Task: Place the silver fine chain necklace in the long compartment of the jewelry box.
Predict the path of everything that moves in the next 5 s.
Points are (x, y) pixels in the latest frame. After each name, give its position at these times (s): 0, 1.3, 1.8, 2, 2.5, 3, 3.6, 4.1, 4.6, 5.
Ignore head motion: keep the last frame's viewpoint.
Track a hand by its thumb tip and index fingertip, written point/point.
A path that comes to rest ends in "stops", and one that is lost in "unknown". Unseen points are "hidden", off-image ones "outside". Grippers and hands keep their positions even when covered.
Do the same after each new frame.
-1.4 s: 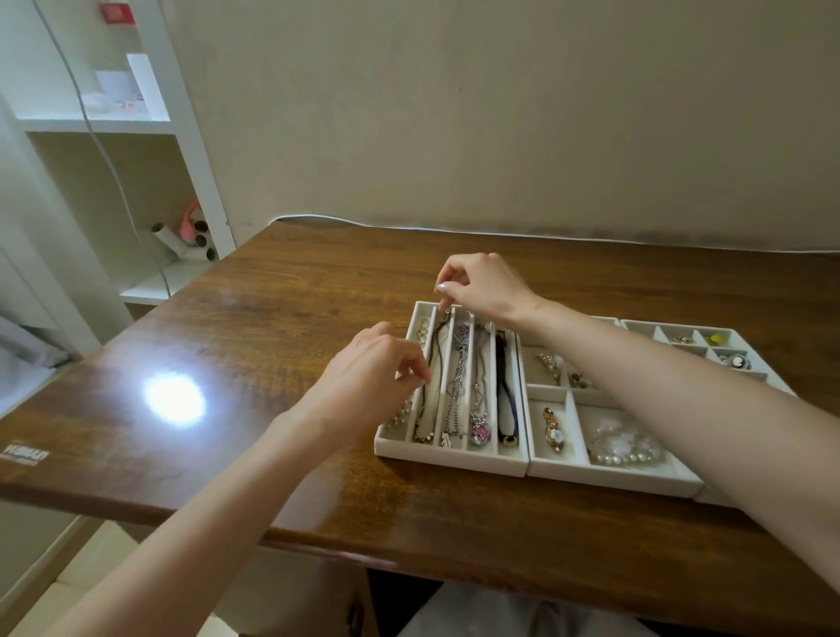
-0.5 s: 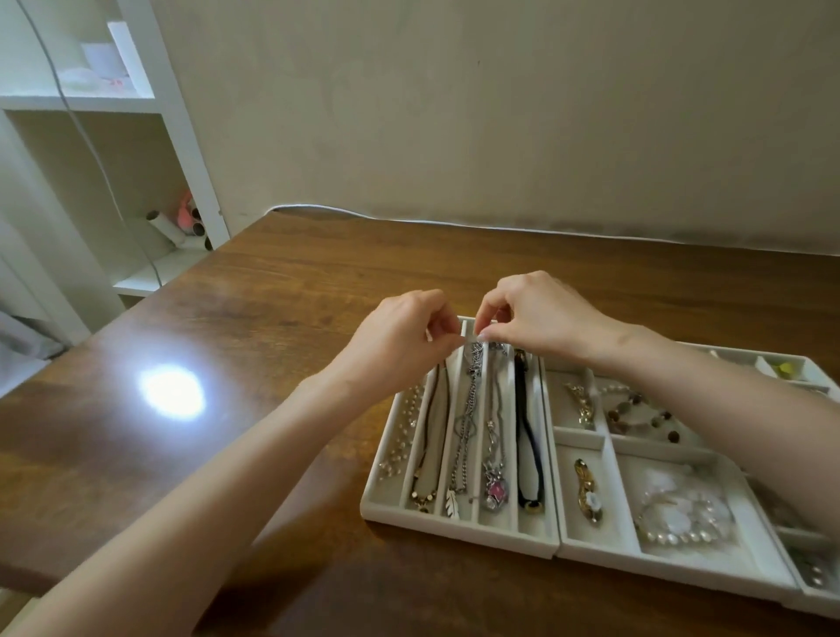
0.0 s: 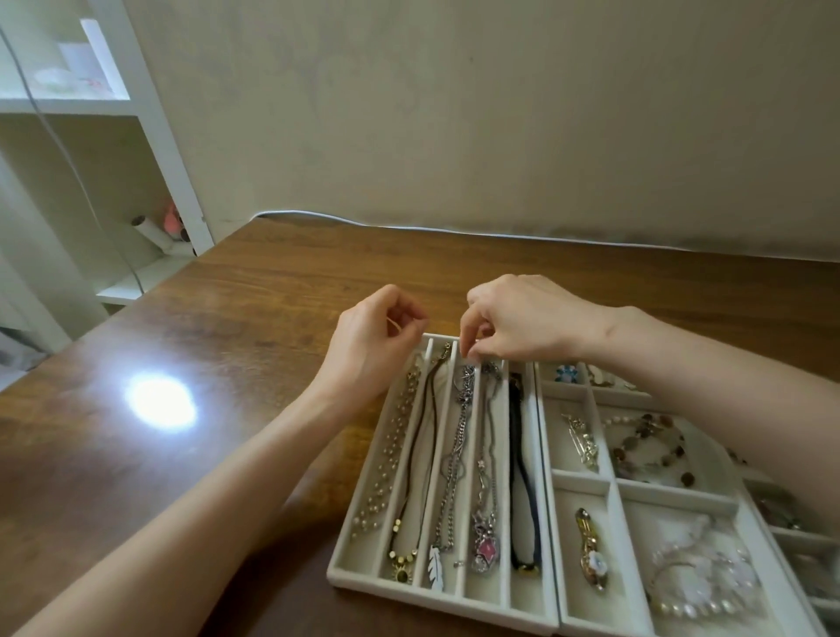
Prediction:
silver chain necklace with feather pendant: (453, 466) (452, 408) (450, 369) (451, 379) (443, 384) (434, 385) (443, 384) (467, 317) (486, 254) (497, 212)
left hand: (420, 318)/(425, 319) (472, 360)/(467, 352) (451, 314)/(457, 327) (460, 320)/(454, 319) (458, 315)/(461, 325) (414, 286)/(410, 297) (446, 304)/(431, 279) (449, 308)/(466, 324) (455, 329)/(468, 339) (458, 337)/(450, 341)
right hand: (464, 352)/(459, 354) (449, 286)/(461, 285) (455, 277)/(466, 276) (448, 272)/(456, 273) (450, 295)/(429, 271) (464, 301)/(441, 275) (454, 273)/(453, 286) (486, 167)/(489, 192) (501, 66)/(507, 99) outside/(523, 19)

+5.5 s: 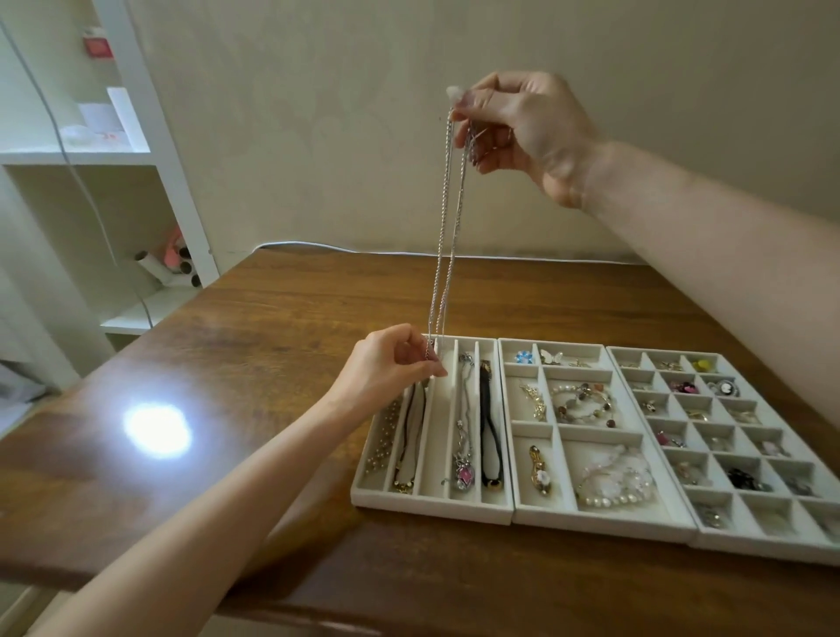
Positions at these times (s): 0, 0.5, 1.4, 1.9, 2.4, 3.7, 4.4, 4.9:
silver chain necklace with feather pendant: (448, 243) (435, 241) (465, 351) (464, 373) (446, 393) (440, 426) stops
left hand: (445, 367)/(432, 360) (464, 344)/(455, 320) (452, 423)/(441, 413) (448, 423)/(428, 416) (437, 419)/(440, 421) (418, 353)/(427, 352) (430, 336)/(441, 328) (460, 394)/(474, 417)
right hand: (445, 98)/(457, 123) (422, 89)/(440, 114) (447, 167)/(458, 190) (447, 235)/(457, 246) (436, 262)/(445, 271) (468, 331)/(458, 335) (465, 347)/(463, 345) (461, 345)/(463, 344)

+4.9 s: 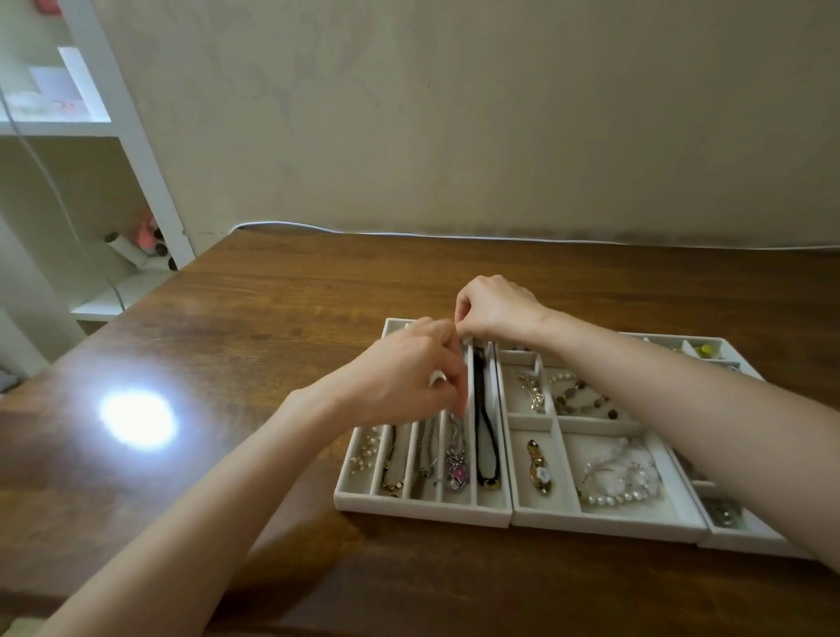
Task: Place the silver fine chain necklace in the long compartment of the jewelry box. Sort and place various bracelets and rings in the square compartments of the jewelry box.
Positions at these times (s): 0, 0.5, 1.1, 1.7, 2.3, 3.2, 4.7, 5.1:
silver necklace with pink pendant: (457, 437) (457, 455) (459, 446) (457, 437) (462, 446) stops
left hand: (453, 386)/(468, 411) (453, 439)/(473, 468) (436, 423)/(467, 458) (446, 485)/(445, 478) (466, 473)/(477, 477) (447, 459)/(485, 484) (439, 347)/(457, 348) (527, 329)/(518, 320)
right hand: (454, 332)/(455, 330) (458, 332)/(458, 331) (460, 336)/(451, 346) (470, 322)/(456, 332) (477, 322)/(457, 334) (473, 327)/(451, 336) (527, 311)/(498, 328) (568, 326)/(560, 329)

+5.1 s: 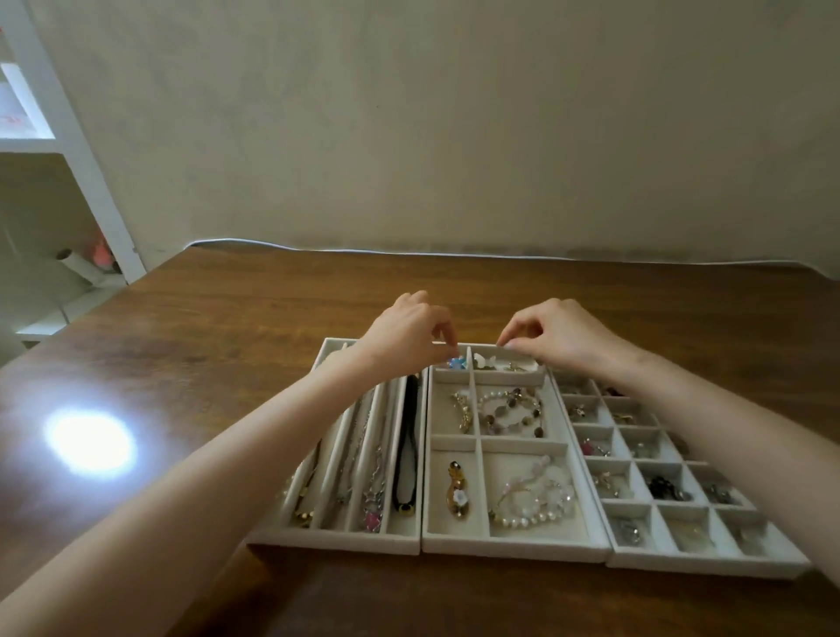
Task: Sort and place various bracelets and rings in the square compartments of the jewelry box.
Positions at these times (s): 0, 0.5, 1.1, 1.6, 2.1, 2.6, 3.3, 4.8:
left hand: (461, 348)/(454, 339) (463, 356)/(457, 346) (466, 345)/(460, 341) (456, 354)/(452, 349) (462, 348)/(456, 348) (469, 347)/(463, 344) (471, 371)/(504, 383) (475, 374)/(500, 389)
right hand: (501, 344)/(494, 347) (503, 364)/(499, 359) (504, 369)/(509, 358) (499, 355)/(504, 354) (504, 359)/(508, 355) (512, 377)/(517, 371) (537, 373)/(523, 391) (537, 384)/(517, 400)

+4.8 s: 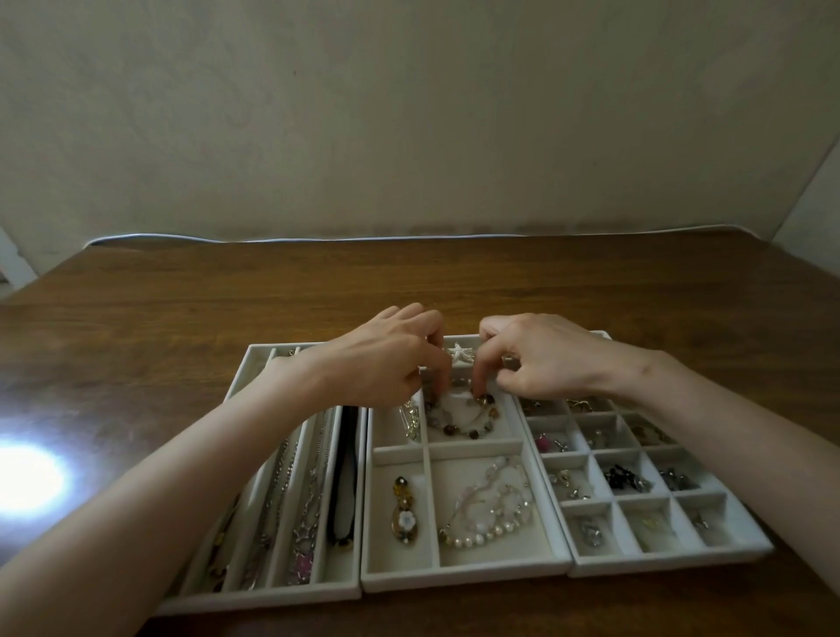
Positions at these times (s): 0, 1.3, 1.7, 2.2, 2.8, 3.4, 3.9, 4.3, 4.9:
left hand: (421, 372)/(450, 385) (442, 386)/(442, 387) (448, 392)/(460, 399) (436, 374)/(429, 390) (437, 388)/(454, 405) (433, 385)/(462, 393) (434, 390)/(462, 399) (435, 388)/(457, 399) (445, 384)/(466, 394)
right hand: (489, 376)/(469, 396) (467, 410)/(467, 397) (483, 376)/(470, 395) (484, 387)/(478, 405) (489, 365)/(471, 387) (491, 375)/(474, 395) (485, 377)/(467, 402) (489, 369)/(474, 389) (495, 386)/(476, 408)

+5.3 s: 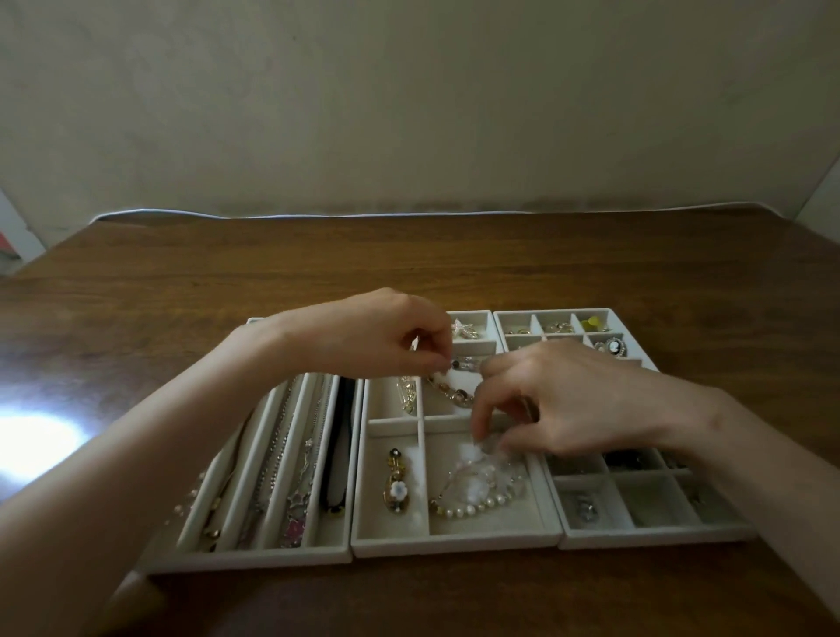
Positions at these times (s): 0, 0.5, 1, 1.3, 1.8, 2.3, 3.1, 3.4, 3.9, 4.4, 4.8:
pearl and clear bead bracelet: (480, 482) (478, 472) (476, 440) (480, 426) (477, 375) (464, 365) (476, 358) (478, 354) (481, 356) (484, 368) (487, 375)
left hand: (452, 363)/(452, 369) (460, 374)/(461, 364) (481, 394)/(475, 384) (491, 373)/(468, 387) (485, 350)/(491, 390) (473, 317)/(462, 312) (467, 362)/(468, 319) (466, 372)/(469, 366) (464, 354)/(469, 342) (449, 350)/(487, 345) (486, 371)/(486, 336)
right hand: (479, 453)/(468, 444) (485, 445)/(471, 434) (482, 393)/(479, 376) (491, 377)/(480, 344) (508, 346)/(492, 322) (489, 359)/(480, 328) (490, 357)/(480, 343) (504, 333)/(498, 326) (521, 352)/(497, 343) (492, 374)/(471, 349) (490, 378)/(487, 357)

